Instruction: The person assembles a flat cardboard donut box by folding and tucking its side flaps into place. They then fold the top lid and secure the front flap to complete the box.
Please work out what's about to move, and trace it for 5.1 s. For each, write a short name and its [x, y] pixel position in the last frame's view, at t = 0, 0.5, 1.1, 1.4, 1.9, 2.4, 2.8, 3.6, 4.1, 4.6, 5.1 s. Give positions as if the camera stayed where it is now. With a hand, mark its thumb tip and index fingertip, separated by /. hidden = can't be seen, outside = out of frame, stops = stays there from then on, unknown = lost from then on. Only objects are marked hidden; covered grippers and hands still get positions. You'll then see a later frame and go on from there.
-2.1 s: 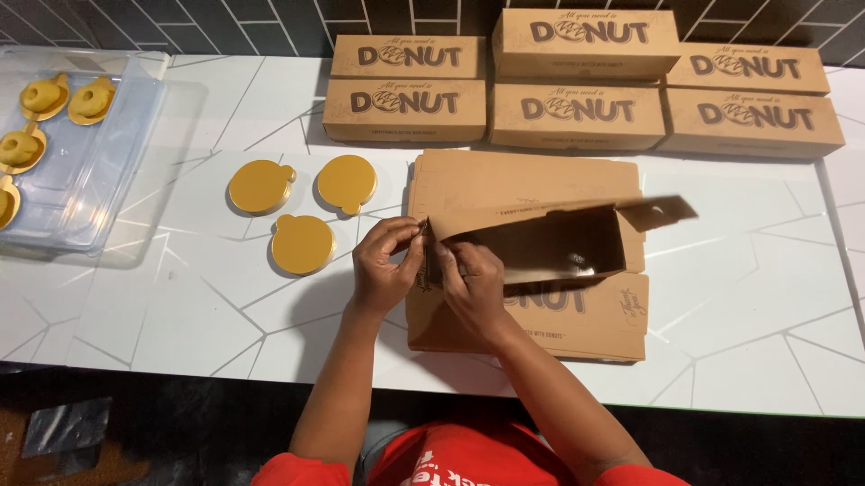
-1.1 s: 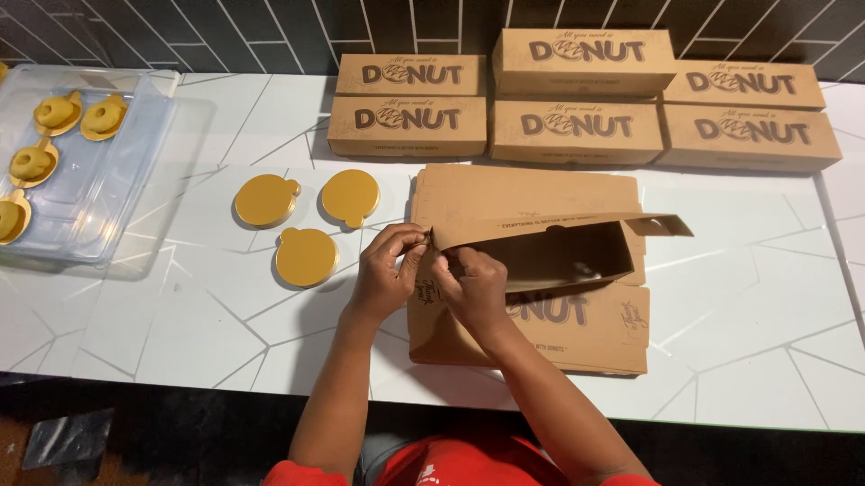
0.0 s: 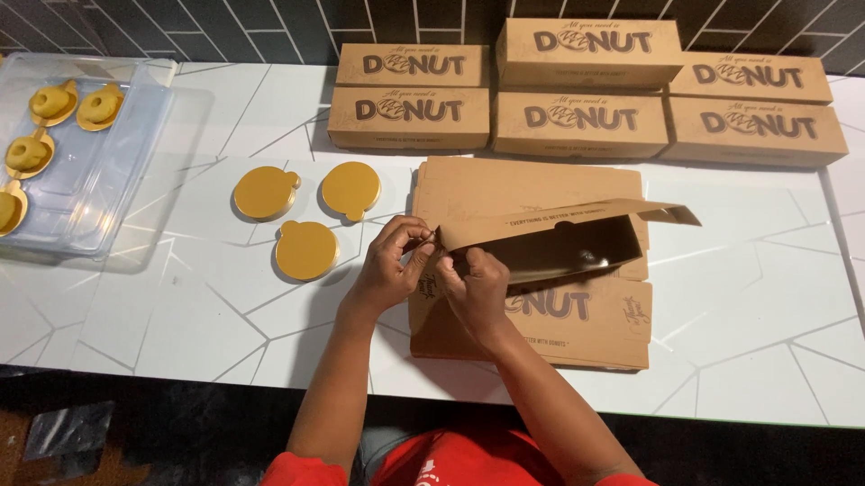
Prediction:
right hand: [451, 259]/[460, 268] [449, 260]/[461, 273] [448, 257]/[460, 269] [448, 262]/[456, 270] [454, 264]/[456, 266] [455, 256]/[458, 273] [456, 256]/[453, 261] [450, 254]/[446, 251] [446, 261]/[456, 275] [443, 259]/[459, 274] [449, 260]/[452, 262]

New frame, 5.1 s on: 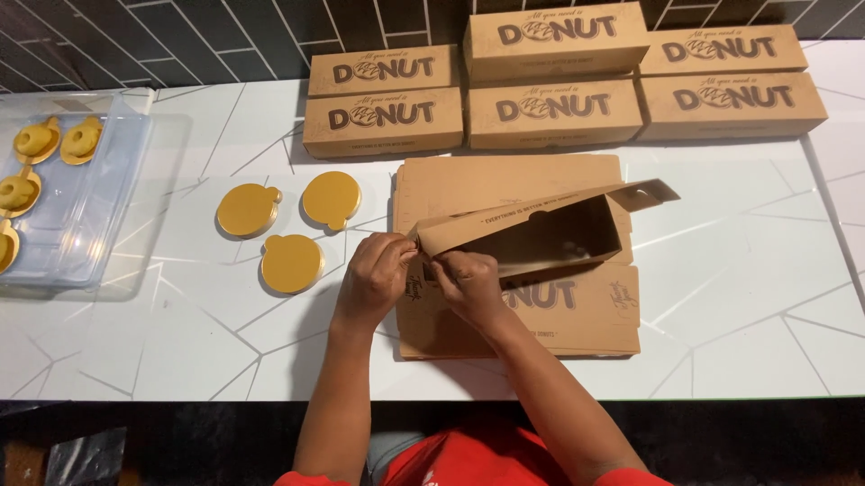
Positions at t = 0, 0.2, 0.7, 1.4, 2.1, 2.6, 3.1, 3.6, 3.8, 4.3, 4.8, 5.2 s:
open cardboard donut box: [522, 238] [522, 240] [521, 236] [518, 235] [515, 233] [515, 238] [516, 238] [502, 242] [496, 242] [503, 239] [509, 237] [512, 234]
left hand: [417, 248]/[413, 249] [412, 244]/[411, 247] [417, 256]/[412, 249] [410, 260]/[412, 251] [419, 253]/[410, 248] [402, 246]/[407, 239] [406, 244]/[415, 226] [383, 241]/[397, 223] [375, 238]/[391, 222] [385, 249]/[398, 217] [470, 232]/[516, 220] [485, 244]/[520, 206]
right hand: [433, 264]/[436, 266] [435, 262]/[438, 272] [435, 258]/[432, 268] [442, 263]/[447, 278] [450, 266]/[441, 261] [436, 245]/[437, 244] [419, 243]/[423, 252] [582, 302]/[578, 322] [594, 260]/[656, 215] [605, 236]/[597, 200] [608, 229]/[607, 193] [611, 230]/[606, 197]

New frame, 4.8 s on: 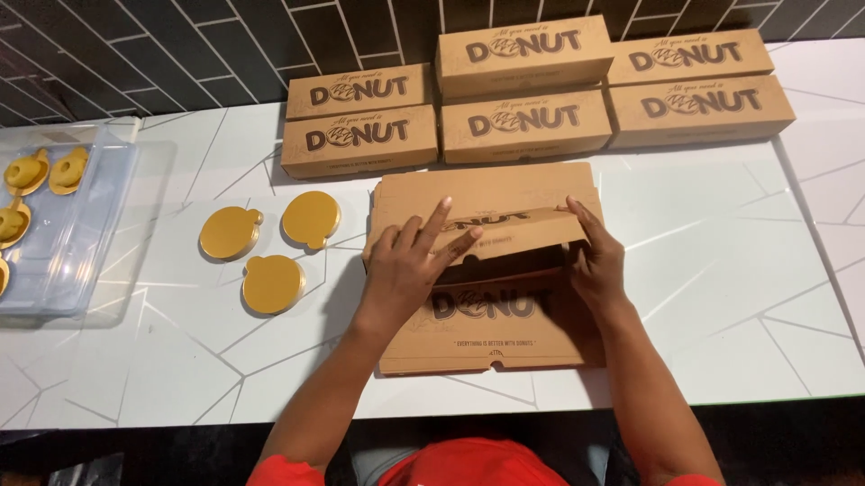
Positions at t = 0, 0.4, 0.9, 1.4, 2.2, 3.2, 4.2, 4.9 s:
left hand: [438, 243]/[479, 231] [455, 255]/[484, 217] [585, 251]/[575, 213] [565, 231]/[568, 229] [566, 265]/[572, 226] [565, 239]/[585, 206] [559, 260]/[550, 274] [557, 263]/[548, 280]
right hand: [576, 235]/[571, 200] [579, 236]/[571, 204] [582, 241]/[579, 220] [578, 239]/[573, 236] [572, 246]/[571, 231] [579, 236]/[577, 231] [598, 246]/[595, 231] [566, 247]/[595, 214]

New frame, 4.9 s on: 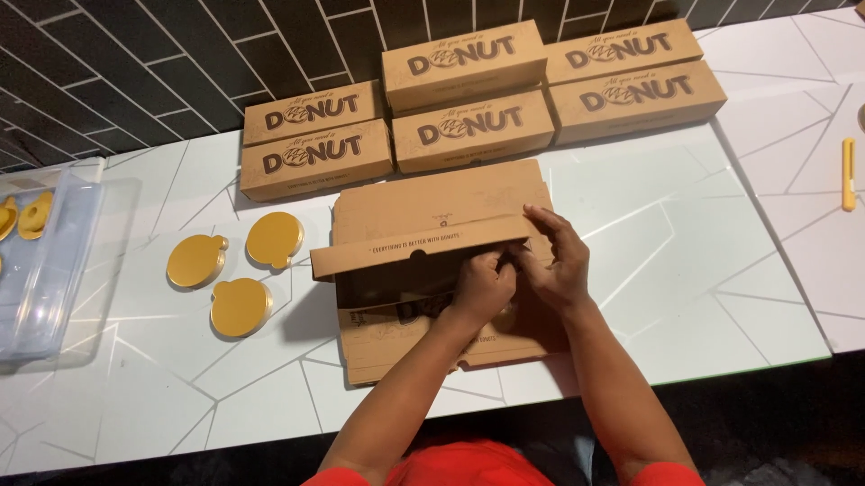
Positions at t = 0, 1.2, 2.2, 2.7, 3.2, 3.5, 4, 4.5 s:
open cardboard donut box: [424, 262] [413, 267] [410, 258] stops
left hand: [510, 260]/[504, 277] [532, 272]/[492, 291] [510, 260]/[512, 258] [509, 262]/[507, 259] [504, 261]/[505, 260] [515, 261]/[516, 259] stops
right hand: [513, 244]/[535, 209] [519, 247]/[517, 242] [521, 247]/[519, 244] [522, 249]/[517, 245] stops

